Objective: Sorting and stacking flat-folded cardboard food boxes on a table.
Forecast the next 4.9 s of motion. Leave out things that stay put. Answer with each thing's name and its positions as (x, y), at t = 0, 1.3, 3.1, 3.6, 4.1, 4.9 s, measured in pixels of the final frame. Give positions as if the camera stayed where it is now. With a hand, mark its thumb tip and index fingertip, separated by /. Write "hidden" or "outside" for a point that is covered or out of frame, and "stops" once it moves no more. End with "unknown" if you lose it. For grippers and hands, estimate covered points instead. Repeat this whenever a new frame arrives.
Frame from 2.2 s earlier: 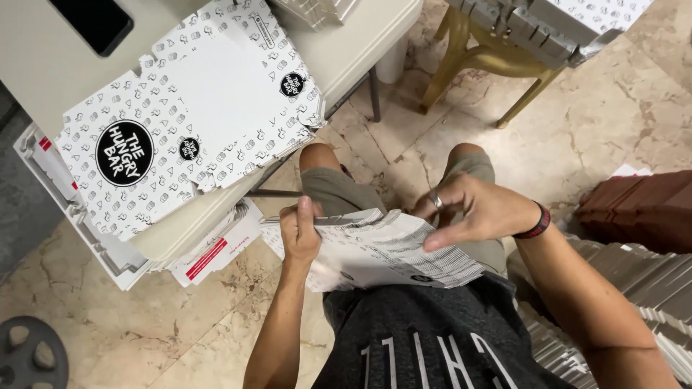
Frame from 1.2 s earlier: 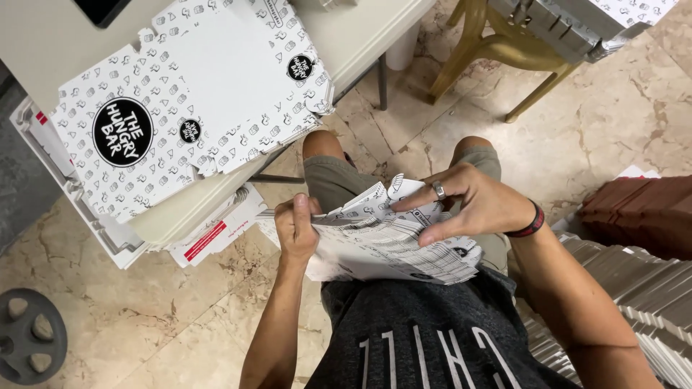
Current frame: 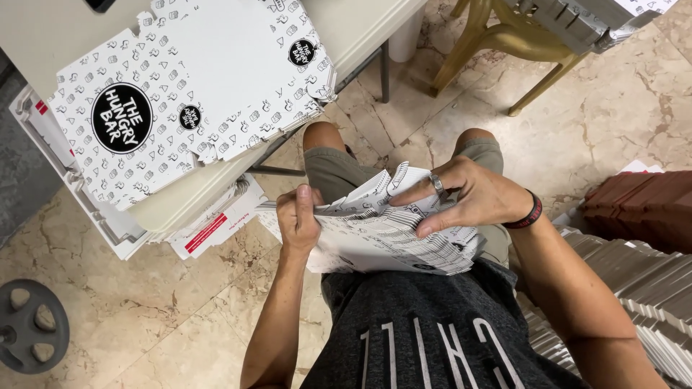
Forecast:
stack of white Hungry Bar flat boxes: (384, 229) (382, 228) (63, 292) (198, 81) (185, 99) (170, 149)
pile of white Hungry Bar flat boxes: (192, 92) (192, 92) (192, 92) hidden hidden (131, 174)
left hand: (302, 188)/(322, 218) (301, 188)/(321, 218) outside outside (27, 47)/(10, 68) (40, 151)/(67, 177)

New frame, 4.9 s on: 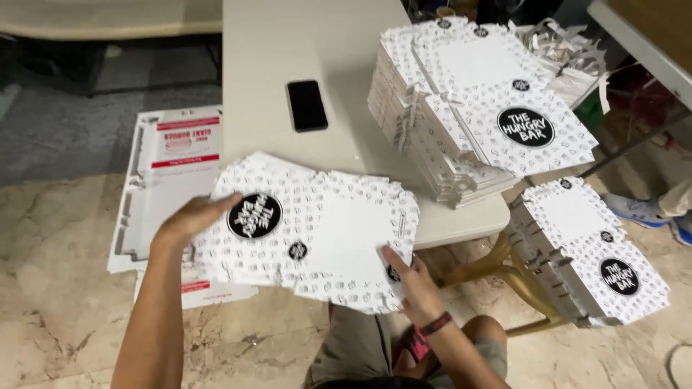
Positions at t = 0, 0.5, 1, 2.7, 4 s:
stack of white Hungry Bar flat boxes: (311, 232) (296, 168) (307, 193) (523, 331) (625, 235)
pile of white Hungry Bar flat boxes: (311, 240) (294, 153) (308, 172) (521, 313) (614, 239)
left hand: (247, 191)/(218, 205) (196, 196)/(162, 163) (218, 222)/(189, 180) (446, 322)/(435, 279) (584, 195)/(549, 181)
right hand: (369, 231)/(400, 252) (401, 199)/(408, 170) (406, 220)/(428, 181) outside (682, 290)/(657, 318)

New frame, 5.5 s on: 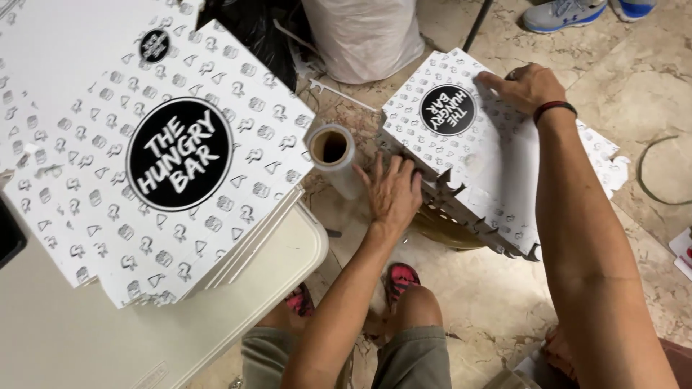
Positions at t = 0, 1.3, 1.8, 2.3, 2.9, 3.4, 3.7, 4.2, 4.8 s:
stack of white Hungry Bar flat boxes: (500, 146) (438, 262) stops
bundle of white Hungry Bar flat boxes: (135, 97) (170, 98) (178, 86) (164, 101) (172, 184) (127, 336) (44, 349) outside outside
right hand: (475, 76)/(515, 93) (172, 92)/(230, 114) (214, 207)/(248, 205) (206, 211)/(256, 204) (221, 145)/(305, 117) outside (124, 354)/(114, 308) outside outside

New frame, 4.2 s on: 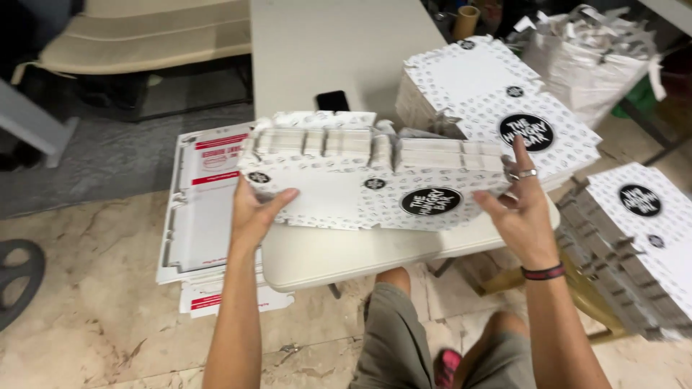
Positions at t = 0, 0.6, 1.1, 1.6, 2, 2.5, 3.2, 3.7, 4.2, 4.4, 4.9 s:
bundle of white Hungry Bar flat boxes: (376, 182) (380, 182) (382, 189) (389, 195) (467, 341) (407, 351) (445, 387) outside (426, 388) (427, 382) outside
left hand: (299, 197)/(265, 162) (288, 177)/(267, 140) (291, 181)/(272, 147) (303, 200)/(285, 179) (393, 352)/(358, 301) (342, 333)/(333, 332) (329, 338)/(316, 320) (400, 325)/(390, 343) (369, 316)/(363, 345) (359, 319)/(359, 347) (361, 331)/(361, 360)
right hand: (475, 196)/(517, 138) (480, 200)/(517, 148) (484, 198)/(511, 180) (485, 204)/(521, 182) (558, 325)/(584, 313) (432, 295)/(442, 283) (434, 336)/(472, 335) (425, 370)/(457, 347) (449, 339)/(459, 319) (547, 364)/(508, 357) (518, 388)/(501, 377)

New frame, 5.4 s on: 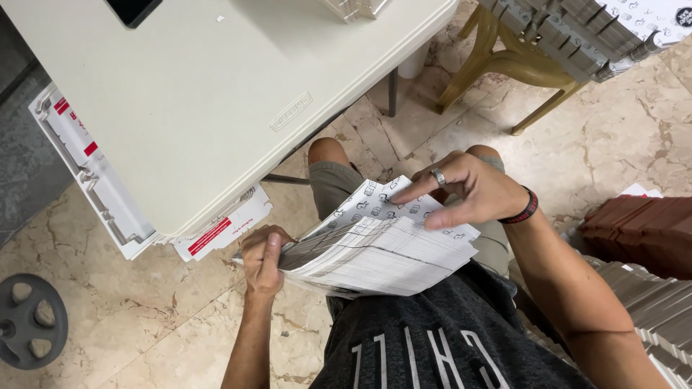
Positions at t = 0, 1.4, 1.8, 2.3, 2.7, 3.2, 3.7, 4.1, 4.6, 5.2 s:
right hand: (423, 225)/(394, 200) (415, 236)/(389, 208) (415, 229)/(390, 217) (411, 240)/(387, 213) (413, 232)/(389, 210) (413, 249)/(387, 216) (409, 226)/(386, 215) (407, 247)/(386, 216) (402, 231)/(382, 212) (408, 243)/(384, 210)

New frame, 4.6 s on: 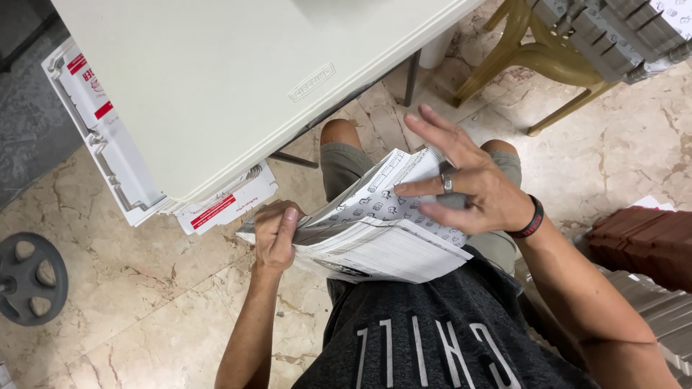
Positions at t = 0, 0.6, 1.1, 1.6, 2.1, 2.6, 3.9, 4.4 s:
right hand: (420, 215)/(401, 194) (425, 227)/(404, 192) (413, 206)/(398, 193) (417, 243)/(397, 199) (410, 213)/(393, 199) (413, 244)/(393, 204) (413, 245)/(390, 205) (400, 216)/(386, 197)

